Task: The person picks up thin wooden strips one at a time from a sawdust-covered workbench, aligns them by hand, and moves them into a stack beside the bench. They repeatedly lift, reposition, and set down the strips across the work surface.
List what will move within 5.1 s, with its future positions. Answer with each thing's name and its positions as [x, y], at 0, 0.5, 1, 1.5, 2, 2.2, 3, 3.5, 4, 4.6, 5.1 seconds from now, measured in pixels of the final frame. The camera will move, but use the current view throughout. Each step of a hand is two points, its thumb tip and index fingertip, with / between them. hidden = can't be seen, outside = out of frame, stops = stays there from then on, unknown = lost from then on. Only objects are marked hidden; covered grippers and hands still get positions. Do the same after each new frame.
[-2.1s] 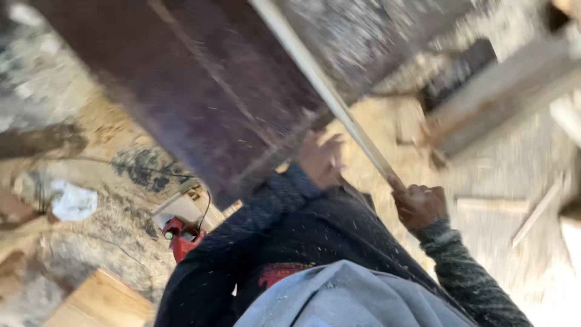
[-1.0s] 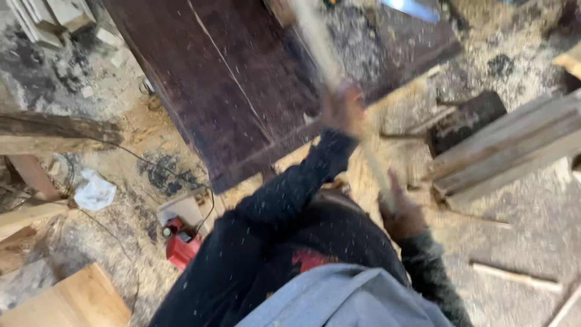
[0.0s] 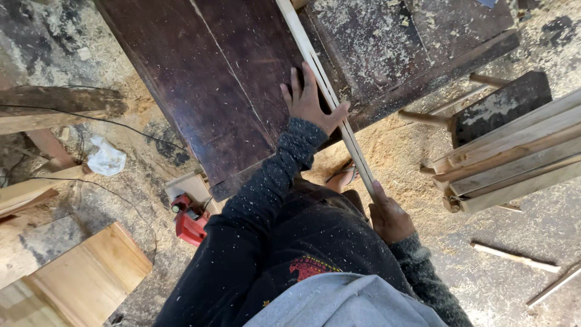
pale wooden strip: [325, 86] [319, 76] [310, 55] [303, 37] [295, 15] [295, 9] [336, 113] [304, 104] [204, 67] stops
pale wooden strip: hidden hidden hidden hidden hidden hidden [326, 143] [249, 154] [218, 155] [316, 92] [341, 112]
left hand: [347, 107]/[303, 63] [346, 100]/[304, 55] [332, 73]/[287, 29] [334, 77]/[296, 37] [315, 34]/outside [298, 5]/outside [351, 164]/[344, 155] [302, 180]/[295, 161] [288, 186]/[286, 157] [339, 124]/[306, 94] [338, 119]/[323, 85]
right hand: [371, 209]/[377, 183] [369, 202]/[375, 175] [359, 178]/[364, 148] [350, 147]/[353, 115] [327, 101]/[331, 67] [317, 73]/[319, 40] [428, 205]/[423, 197] [386, 165]/[382, 159] [297, 158]/[293, 130] [393, 214]/[395, 191] [382, 221]/[404, 201]

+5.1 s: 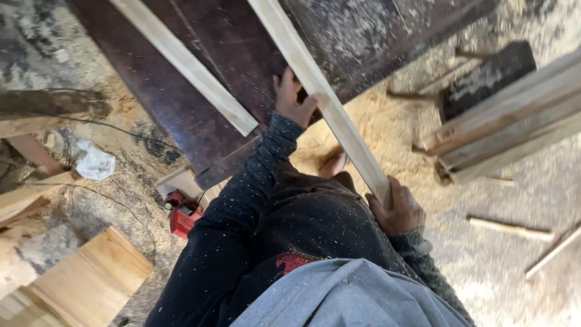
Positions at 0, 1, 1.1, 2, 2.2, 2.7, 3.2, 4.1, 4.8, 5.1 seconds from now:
pale wooden strip: [320, 91] [312, 80] [310, 77] [295, 43] [292, 32] [296, 27] [286, 4] outside outside outside
left hand: [318, 98]/[300, 64] [319, 75]/[286, 46] [316, 71]/[285, 42] [296, 32]/[266, 3] [293, 18]/outside [298, 12]/outside outside outside outside outside
right hand: [368, 198]/[389, 176] [363, 185]/[360, 174] [361, 184]/[359, 172] [345, 146]/[343, 141] [342, 133]/[343, 129] [356, 148]/[352, 120] [341, 123]/[339, 97] [324, 84]/[320, 49] [311, 49]/[301, 10] [302, 34]/outside

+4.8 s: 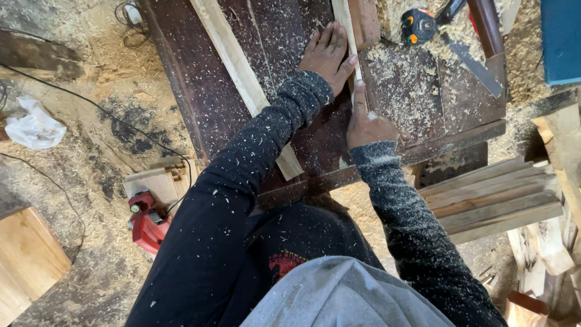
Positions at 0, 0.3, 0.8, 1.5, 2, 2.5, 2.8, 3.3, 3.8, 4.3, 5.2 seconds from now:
pale wooden strip: [348, 36] [344, 23] [339, 7] [550, 283] [354, 120] [353, 120] [351, 104] [348, 74] [354, 72] [345, 35] [369, 170]
left hand: [355, 58]/[341, 25] [355, 56]/[342, 27] [352, 75]/[349, 51] [521, 283]/[558, 268] [375, 148]/[342, 111] [370, 133]/[339, 89] [367, 121]/[337, 78] [362, 86]/[331, 43] [367, 79]/[338, 38] [363, 77]/[344, 42] [383, 207]/[366, 193]
right hand: [357, 114]/[364, 82] [354, 99]/[361, 63] [356, 84]/[359, 65] [401, 263]/[410, 247] [373, 244]/[384, 224] [367, 237]/[368, 213] [365, 226]/[366, 203] [365, 199]/[365, 167] [366, 164]/[367, 134] [355, 130]/[365, 92] [391, 282]/[400, 258]

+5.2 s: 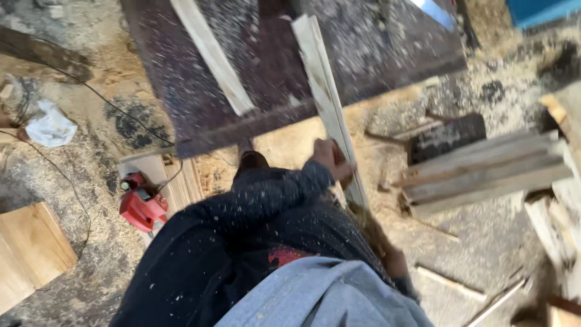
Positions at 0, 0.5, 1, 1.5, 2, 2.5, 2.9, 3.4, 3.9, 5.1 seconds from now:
pale wooden strip: [207, 47] [207, 47] [207, 47] [207, 47] [176, 24] [167, 39] [162, 54] [166, 29] stops
pale wooden strip: [334, 123] [330, 110] [223, 44] [197, 21] [186, 23] [178, 37] [171, 51] [174, 28] stops
thin wooden offcut: hidden [241, 90] [119, 132] [366, 67] [381, 165] [393, 240] stops
pale wooden slat: hidden hidden hidden hidden [435, 204] [435, 204] [473, 206] [392, 120] [305, 72] [296, 57]
left hand: [353, 161]/[336, 150] [292, 140]/[272, 129] [212, 192]/[184, 189] [274, 130]/[261, 102] [205, 45]/[172, 16] [188, 77]/[162, 53] [179, 102]/[154, 76] [317, 78]/[324, 70] [320, 88]/[292, 56] [303, 43]/[276, 10]
right hand: [373, 247]/[382, 222] [363, 211]/[376, 181] [241, 91]/[261, 47] [325, 159]/[324, 151] [329, 311]/[326, 315] [421, 212]/[421, 221] [439, 221]/[435, 220] [358, 216]/[352, 200] [324, 205]/[333, 187] [320, 157]/[331, 138]

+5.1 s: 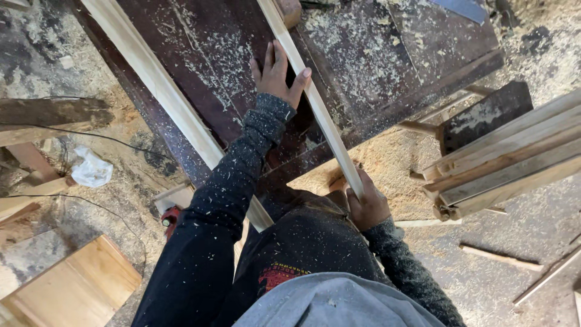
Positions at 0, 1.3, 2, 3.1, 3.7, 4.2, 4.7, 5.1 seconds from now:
pale wooden slat: [304, 80] [307, 37] outside [553, 99] [331, 84] [322, 77] [309, 49] [311, 37]
left hand: [310, 73]/[274, 41] [302, 46]/[282, 19] [290, 10]/outside [490, 139]/[497, 111] [347, 100]/[319, 77] [326, 80]/[301, 62] [305, 42]/[283, 27] [297, 20]/outside
right hand: [350, 190]/[358, 167] [323, 122]/[327, 88] [302, 59]/[302, 16] [428, 225]/[448, 203] [380, 218]/[388, 188] [365, 196]/[374, 166] [349, 165]/[352, 132] [334, 134]/[339, 97]

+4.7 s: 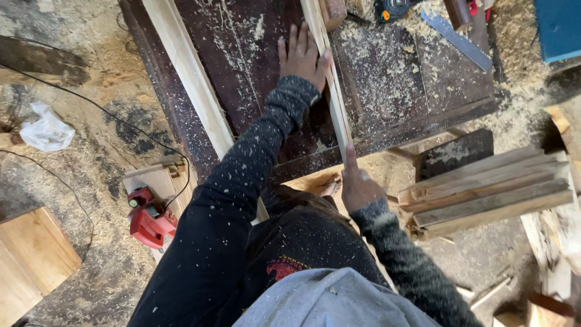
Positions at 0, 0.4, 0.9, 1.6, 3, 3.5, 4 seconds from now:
pale wooden strip: [196, 86] [196, 86] [196, 86] [196, 86] [198, 89] [252, 97] [403, 70]
pale wooden strip: [203, 84] [203, 84] [203, 84] [203, 84] [204, 85] [259, 89] [412, 69]
pale wooden slat: [327, 59] [331, 48] outside [356, 149] [311, 102] [304, 116] [308, 127]
left hand: [327, 51]/[307, 32] [326, 29]/[307, 3] [332, 29]/[316, 7] [377, 183]/[373, 174] [219, 84]/[181, 73] [260, 88]/[257, 92] [358, 127]/[347, 102]
right hand: [345, 176]/[354, 145] [339, 144]/[351, 110] [331, 68]/[332, 39] [382, 262]/[395, 236] [342, 223]/[351, 196] [334, 227]/[332, 199] [392, 158]/[410, 141]

